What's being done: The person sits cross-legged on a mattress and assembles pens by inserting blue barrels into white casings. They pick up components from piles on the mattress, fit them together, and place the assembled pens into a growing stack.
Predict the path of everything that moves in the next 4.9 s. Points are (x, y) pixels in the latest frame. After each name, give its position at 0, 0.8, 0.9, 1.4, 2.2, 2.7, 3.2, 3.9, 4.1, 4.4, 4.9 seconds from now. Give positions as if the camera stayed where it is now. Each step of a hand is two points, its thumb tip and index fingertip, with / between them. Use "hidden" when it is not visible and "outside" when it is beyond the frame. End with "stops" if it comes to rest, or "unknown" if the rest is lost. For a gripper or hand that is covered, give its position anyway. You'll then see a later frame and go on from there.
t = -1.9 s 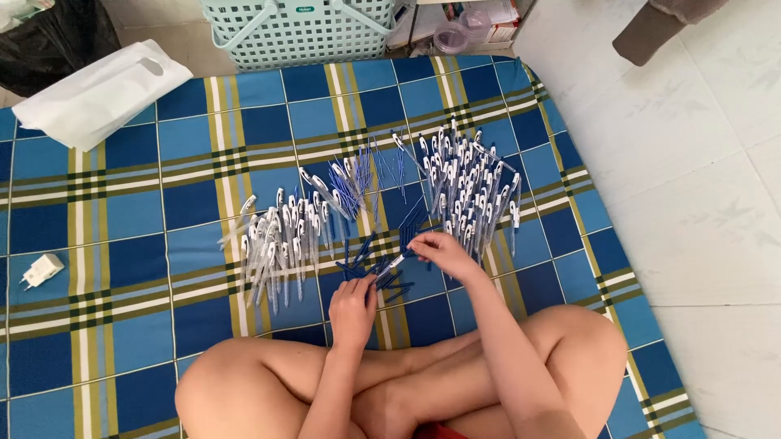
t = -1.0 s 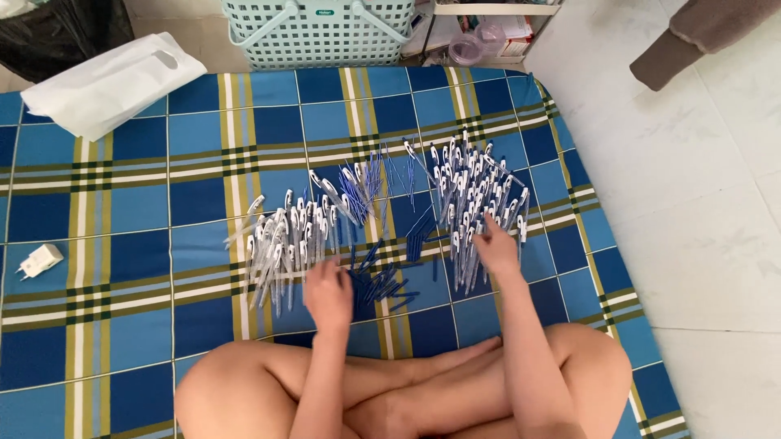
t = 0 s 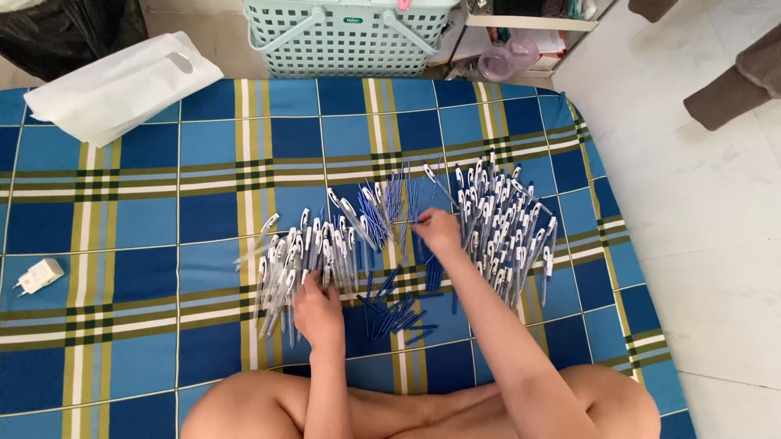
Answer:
white-clip pen with blue tip: (438, 184) (442, 169) (426, 175) (422, 199) (436, 200) stops
bunch of blue ink refills: (412, 201) (382, 216) stops
white-clip clear pen: (326, 283) (325, 276) (326, 275) (328, 277) (353, 267) (359, 272) (365, 280) (370, 285) (372, 280) (373, 280) (378, 282)
blue ink refill: hidden hidden hidden hidden hidden hidden hidden (405, 226) (407, 229) (396, 249) (395, 264)
left hand: (326, 288)/(314, 274) (320, 279)/(315, 272) (321, 280)/(314, 271) (332, 282)/(325, 274) (351, 279)/(353, 274) (355, 280)/(357, 279) (362, 287)/(361, 277) (368, 291)/(368, 289) (375, 289)/(370, 290) (375, 287)/(370, 287) (376, 285)/(374, 285)
right hand: (412, 230)/(415, 225) (443, 185)/(443, 184) (435, 189)/(431, 188) (428, 217)/(425, 213) (412, 220)/(418, 223) (394, 238)/(398, 246) (412, 249)/(412, 246) (400, 238)/(401, 235) (395, 244)/(398, 240) (386, 256)/(389, 252) (384, 263)/(387, 260)

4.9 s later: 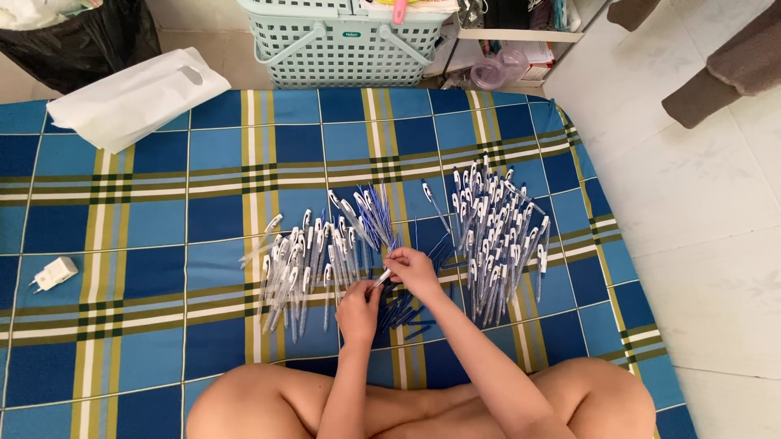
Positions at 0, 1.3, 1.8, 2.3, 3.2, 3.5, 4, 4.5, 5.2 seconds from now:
white-clip clear pen: (379, 282) (413, 327) (412, 327) (409, 326) (404, 330) (405, 331) (411, 333) (410, 331) (491, 268)
blue ink refill: (395, 263) (442, 304) (443, 300) hidden hidden hidden hidden hidden hidden
left hand: (377, 285)/(375, 284) (408, 333)/(413, 322) (407, 333)/(412, 322) (404, 333)/(410, 321) (401, 335)/(404, 321) (405, 337)/(407, 322) (411, 338)/(414, 324) (406, 335)/(409, 321) (374, 301)/(374, 291)
right hand: (385, 263)/(388, 260) (435, 307)/(460, 268) (432, 309)/(455, 268) (424, 307)/(417, 295) (440, 315)/(436, 314) (438, 314)/(433, 313) (436, 313)/(437, 302) (421, 319)/(421, 311) (484, 270)/(493, 246)

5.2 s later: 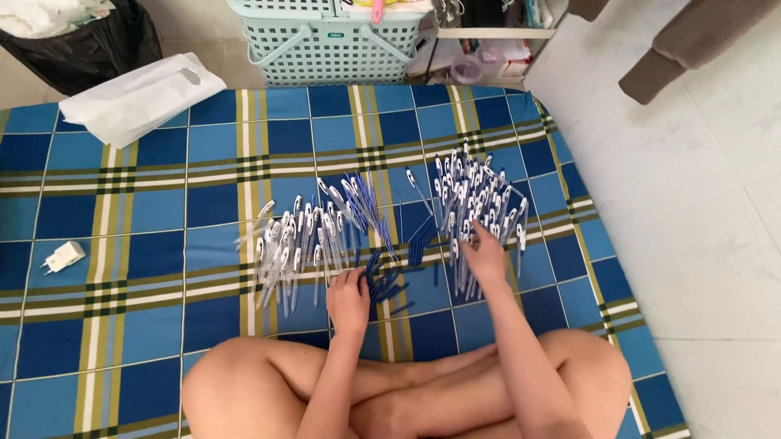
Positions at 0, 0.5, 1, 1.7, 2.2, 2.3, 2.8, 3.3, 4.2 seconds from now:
white-clip clear pen: hidden hidden hidden (347, 252) (355, 263) (357, 264) (352, 258) (359, 257) (364, 256)
blue ink refill: hidden hidden hidden (397, 233) (383, 250) (378, 253) (374, 254) (379, 255) (385, 257)
left hand: (361, 276)/(361, 266) (356, 260)/(355, 257) (336, 248)/(329, 242) (341, 271)/(340, 267) (354, 275)/(354, 273) (358, 274)/(356, 273) (354, 269)/(354, 268) (362, 268)/(362, 267) (371, 265)/(370, 261)
right hand: (463, 243)/(471, 222) (387, 237)/(389, 232) (384, 233)/(383, 232) (387, 241)/(391, 245) (385, 243)/(387, 234) (381, 247)/(382, 236) (379, 251)/(371, 253) (366, 250)/(369, 261) (374, 255)/(376, 260)

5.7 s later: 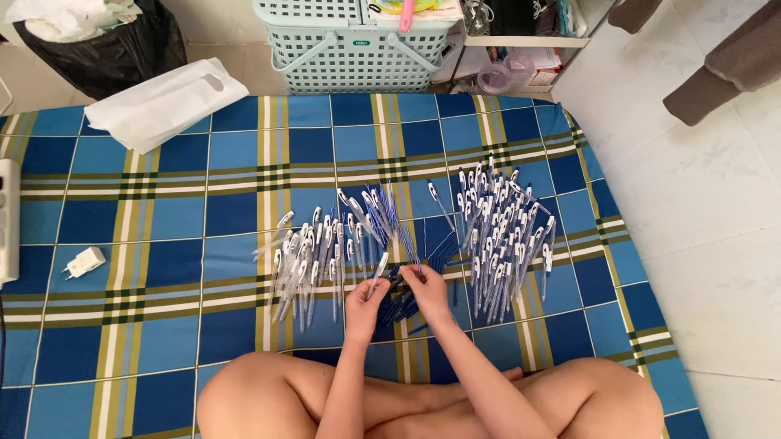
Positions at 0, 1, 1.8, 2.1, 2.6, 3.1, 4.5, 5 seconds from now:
white-clip clear pen: (378, 273) (391, 278) (400, 279) (405, 284) (405, 285) (401, 285) (420, 315) (436, 300)
blue ink refill: (425, 260) (432, 254) (436, 249) (438, 251) hidden hidden hidden hidden
left hand: (387, 280)/(390, 282) (400, 293)/(397, 290) (395, 287)/(398, 283) (402, 292)/(404, 286) (402, 292)/(404, 287) (398, 292)/(402, 287) (413, 322)/(418, 311) (421, 325)/(423, 308)
right hand: (401, 265)/(401, 270) (428, 257)/(419, 264) (448, 246)/(437, 254) (444, 250)/(436, 249) (424, 269)/(413, 263) (427, 329)/(428, 325) (441, 303)/(429, 294) (440, 290)/(453, 262)

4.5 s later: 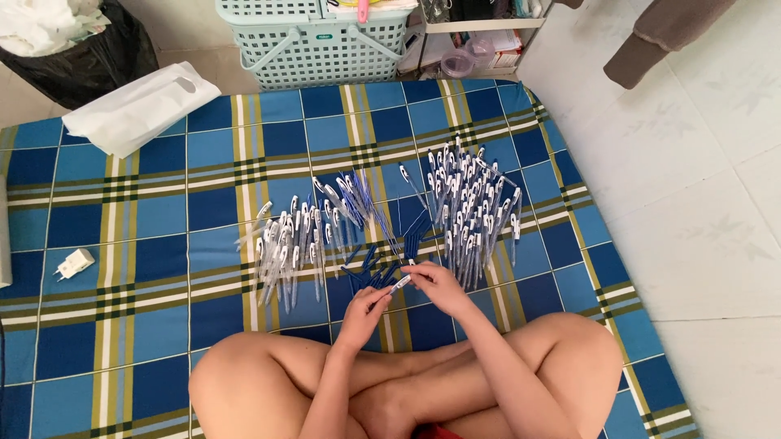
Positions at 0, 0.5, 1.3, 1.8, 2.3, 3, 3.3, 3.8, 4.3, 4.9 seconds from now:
white-clip clear pen: (395, 288) (410, 274) hidden hidden hidden hidden hidden hidden hidden hidden
white-clip clear pen: (412, 265) (417, 270) (422, 277) (451, 278) stops
white-clip clear pen: hidden hidden hidden hidden (313, 258) (313, 258) (314, 258) (363, 275) (379, 273) (380, 280)
blue ink refill: hidden hidden hidden hidden hidden hidden (423, 243) (414, 247) (411, 252) (411, 260)
left hand: (389, 296)/(394, 285) (397, 297)/(398, 282) (380, 285)/(384, 278) (381, 283)/(386, 276) (378, 281)/(385, 277) (337, 275)/(334, 264) (320, 275)/(308, 261) (363, 283)/(360, 277) (375, 275)/(374, 273) (382, 282)/(377, 283)
right hand: (414, 275)/(403, 268) (412, 263)/(424, 237) (406, 249)/(409, 254) (452, 227)/(451, 218) (438, 226)/(439, 220) (408, 226)/(407, 227) (425, 243)/(414, 231) (405, 259)/(407, 247) (403, 265)/(402, 260) (408, 261)/(421, 247)

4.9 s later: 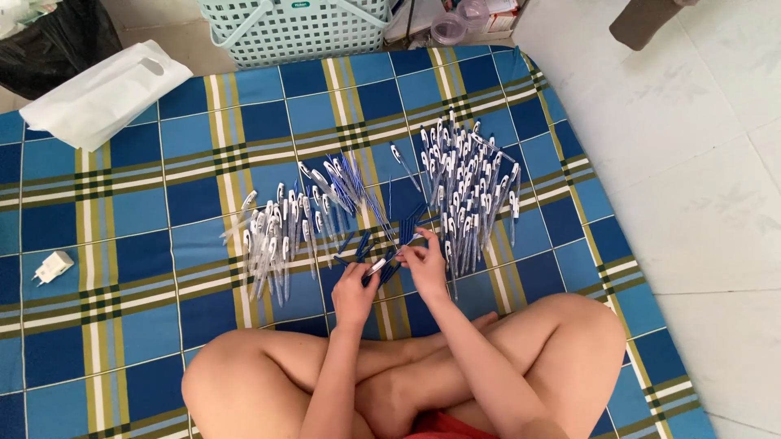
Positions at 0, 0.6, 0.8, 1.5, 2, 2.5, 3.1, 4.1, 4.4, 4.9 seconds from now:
white-clip clear pen: (375, 268) (373, 272) (374, 273) (377, 276) (376, 276) (379, 280) (381, 283) (378, 283) (440, 228) hidden
left hand: (378, 270)/(373, 271) (372, 274)/(373, 264) (372, 276)/(372, 265) (376, 278)/(375, 267) (374, 279)/(372, 266) (377, 282)/(377, 269) (379, 283)/(381, 271) (383, 284)/(381, 273) (370, 275)/(364, 265) (318, 245)/(311, 236)
right hand: (404, 247)/(417, 231) (402, 248)/(415, 230) (403, 245)/(417, 226) (394, 255)/(405, 229) (391, 261)/(402, 267) (396, 269)/(400, 267) (403, 253)/(400, 247) (376, 271)/(381, 267) (422, 231)/(420, 216) (394, 220)/(392, 215)

